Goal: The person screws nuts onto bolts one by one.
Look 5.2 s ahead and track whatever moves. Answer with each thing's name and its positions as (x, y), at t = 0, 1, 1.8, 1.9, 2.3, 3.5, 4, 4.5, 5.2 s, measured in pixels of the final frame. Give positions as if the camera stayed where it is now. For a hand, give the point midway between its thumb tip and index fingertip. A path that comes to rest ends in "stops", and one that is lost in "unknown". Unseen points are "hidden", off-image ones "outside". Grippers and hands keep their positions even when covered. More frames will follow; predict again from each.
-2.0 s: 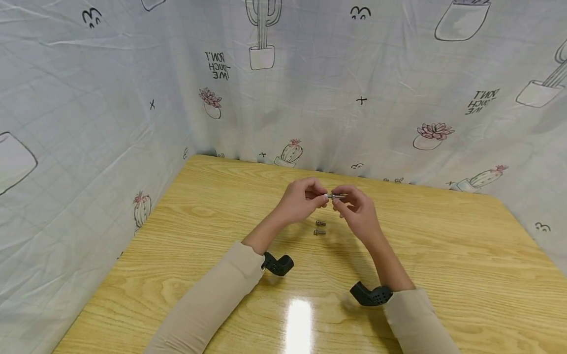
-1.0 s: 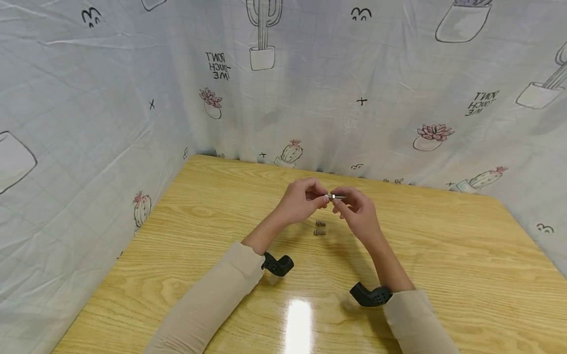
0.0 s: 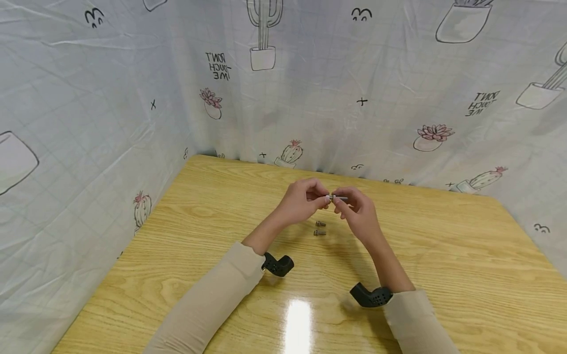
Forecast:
silver hex nut: (332, 198) (333, 199) (332, 199) (333, 200) (339, 206) (332, 198) (341, 207) (333, 198) (337, 202)
left hand: (327, 200) (328, 201) (327, 201) (328, 202) (333, 208) (329, 202) (334, 208) (329, 201) (332, 206)

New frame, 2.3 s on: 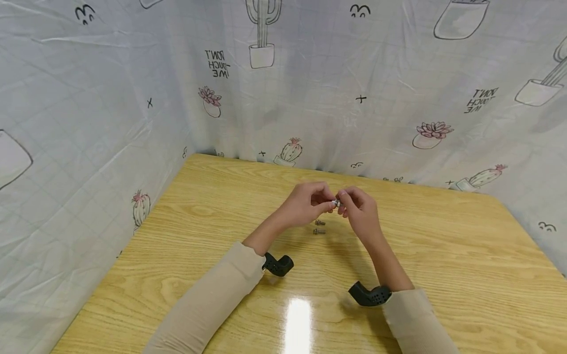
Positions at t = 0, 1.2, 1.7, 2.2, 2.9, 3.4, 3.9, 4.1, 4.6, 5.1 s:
long silver bolt: (338, 204) (339, 197) (339, 205) (338, 195) (337, 200) (341, 197) (338, 201) (340, 196) (342, 198) (338, 192)
silver hex nut: (338, 204) (332, 196) (340, 205) (332, 195) (337, 200) (334, 197) (338, 201) (333, 195) (335, 196) (333, 191)
left hand: (332, 205) (328, 199) (334, 206) (328, 198) (331, 203) (330, 199) (333, 204) (330, 199) (331, 198) (328, 194)

